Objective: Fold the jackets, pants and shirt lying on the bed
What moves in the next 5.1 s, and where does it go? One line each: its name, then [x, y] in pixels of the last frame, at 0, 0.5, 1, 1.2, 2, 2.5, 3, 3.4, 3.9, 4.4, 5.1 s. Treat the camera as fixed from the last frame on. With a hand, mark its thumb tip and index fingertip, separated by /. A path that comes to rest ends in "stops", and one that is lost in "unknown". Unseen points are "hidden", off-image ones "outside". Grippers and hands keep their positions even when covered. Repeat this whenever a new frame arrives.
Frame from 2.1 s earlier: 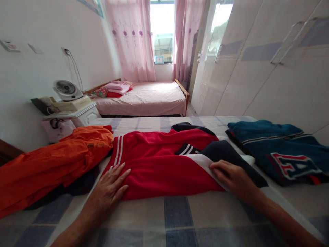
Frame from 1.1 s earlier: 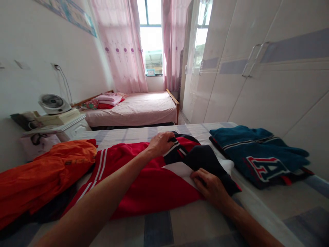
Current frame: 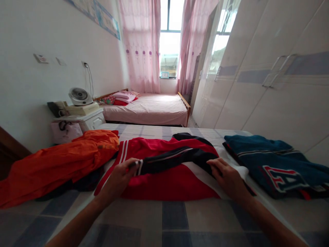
left hand: [137, 163]/[141, 160] [127, 165]/[123, 160] [126, 170]/[124, 165] [124, 153]/[122, 151] [125, 167]/[125, 172] [126, 165]/[126, 164] [124, 172]/[125, 170] [130, 169]/[132, 159] [141, 176]/[143, 164] [163, 155]/[165, 155] [140, 139]/[143, 137]
right hand: [214, 166]/[208, 163] [211, 165]/[207, 158] [212, 167]/[210, 164] [216, 165]/[215, 163] [220, 174]/[214, 171] [220, 173]/[218, 173] [227, 189]/[225, 192] [212, 176]/[205, 165] [192, 177]/[188, 165] [184, 145]/[181, 141] [192, 130]/[191, 134]

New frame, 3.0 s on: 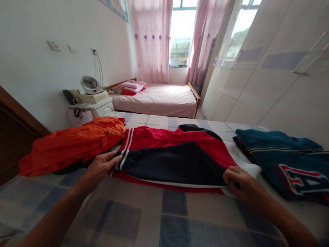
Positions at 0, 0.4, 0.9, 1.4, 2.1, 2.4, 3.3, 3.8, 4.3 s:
red, navy and white zip jacket: [176, 158] [177, 160] [177, 160] [177, 160] [175, 154] [173, 153] [175, 154] [177, 150] [174, 149]
left hand: [127, 158]/[129, 156] [133, 155]/[135, 146] [144, 163]/[146, 152] [167, 145]/[168, 145] [145, 128]/[148, 126] [138, 124]/[138, 125] [185, 160]/[188, 148] stops
right hand: [232, 184]/[230, 188] [218, 169]/[211, 158] [195, 169]/[192, 157] [190, 136]/[187, 133] [200, 122]/[199, 126] [201, 122]/[200, 124] [200, 136]/[196, 139] [199, 127]/[195, 128] [194, 125]/[193, 124]

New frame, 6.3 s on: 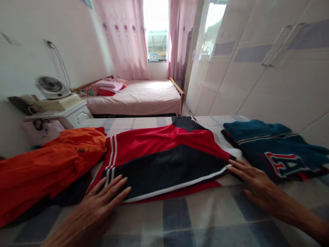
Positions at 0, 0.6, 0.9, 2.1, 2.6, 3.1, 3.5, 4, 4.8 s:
red, navy and white zip jacket: [167, 159] [169, 157] [169, 153] [172, 177] [175, 178] [172, 173] [171, 171] [171, 168] [167, 168]
left hand: [112, 204]/[134, 189] [117, 181]/[126, 164] [120, 167]/[125, 155] [101, 230]/[120, 212] [167, 201]/[177, 183] [167, 178]/[174, 168] [150, 140]/[149, 141] [144, 133]/[143, 135] [128, 145]/[127, 143]
right hand: [246, 188]/[227, 167] [231, 176]/[220, 161] [222, 175]/[217, 156] [261, 208]/[242, 194] [224, 144]/[221, 144] [212, 137]/[209, 132] [190, 134]/[191, 136] [188, 127]/[188, 127] [194, 126]/[197, 127]

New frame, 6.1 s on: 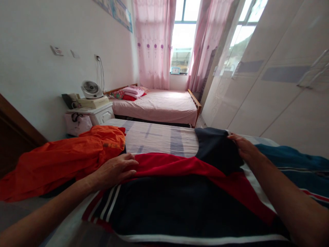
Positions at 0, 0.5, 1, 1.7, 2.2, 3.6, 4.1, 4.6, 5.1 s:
red, navy and white zip jacket: [182, 193] [182, 199] [188, 198] [184, 197] [183, 198] [186, 199] [185, 204] [189, 203] [182, 200]
left hand: [136, 170]/[140, 167] [135, 162]/[136, 159] [177, 180]/[183, 162] [148, 169]/[151, 159] [139, 176]/[143, 167] [164, 186]/[167, 170] unknown
right hand: [229, 136]/[221, 133] [264, 190]/[254, 190] [241, 159]/[237, 153] [228, 165]/[221, 156] [217, 165]/[219, 158] [249, 188]/[229, 180] [217, 180]/[206, 172] [243, 170]/[230, 172] [225, 161]/[220, 161]

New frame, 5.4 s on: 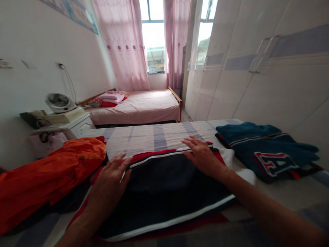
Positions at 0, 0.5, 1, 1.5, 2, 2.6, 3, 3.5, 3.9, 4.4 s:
red, navy and white zip jacket: [167, 189] [167, 189] [167, 189] [167, 189] [167, 189] [171, 191] [176, 190] [176, 189] [175, 188] [173, 191]
left hand: [130, 171]/[131, 158] [137, 176]/[137, 163] [139, 175]/[138, 162] [138, 173]/[138, 162] [91, 182]/[91, 180] [96, 179]/[98, 193] [99, 180]/[107, 186] [112, 182]/[110, 184] [113, 179]/[113, 181] [114, 180]/[112, 182]
right hand: [186, 154]/[182, 144] [183, 160]/[183, 151] [185, 161]/[184, 152] [186, 161]/[184, 152] [187, 161]/[184, 154] [171, 165]/[168, 152] [150, 187]/[146, 174] [117, 206]/[115, 183] [131, 183]/[131, 164] [154, 175]/[152, 157]

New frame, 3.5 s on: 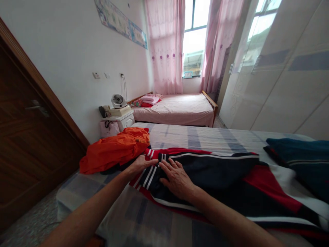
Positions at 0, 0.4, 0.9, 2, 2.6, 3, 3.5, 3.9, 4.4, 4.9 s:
red, navy and white zip jacket: [211, 185] [209, 184] [208, 185] [246, 195] [244, 194] [233, 153] [204, 179] [208, 182] [211, 182] [211, 186]
left hand: [158, 162]/[155, 164] [159, 159]/[156, 162] [160, 160]/[157, 162] [258, 200]/[252, 180] [233, 176]/[228, 175] [261, 138]/[271, 140] [225, 216]/[234, 206] [193, 172]/[196, 163] [186, 159]/[183, 147] [187, 156]/[185, 146]
right hand: [160, 180]/[158, 164] [173, 166]/[172, 152] [191, 166]/[190, 151] [289, 181]/[277, 164] [287, 192]/[274, 179] [289, 166]/[271, 158] [237, 171]/[233, 164] [231, 155]/[227, 155] [226, 149]/[220, 148] [224, 144]/[220, 139]

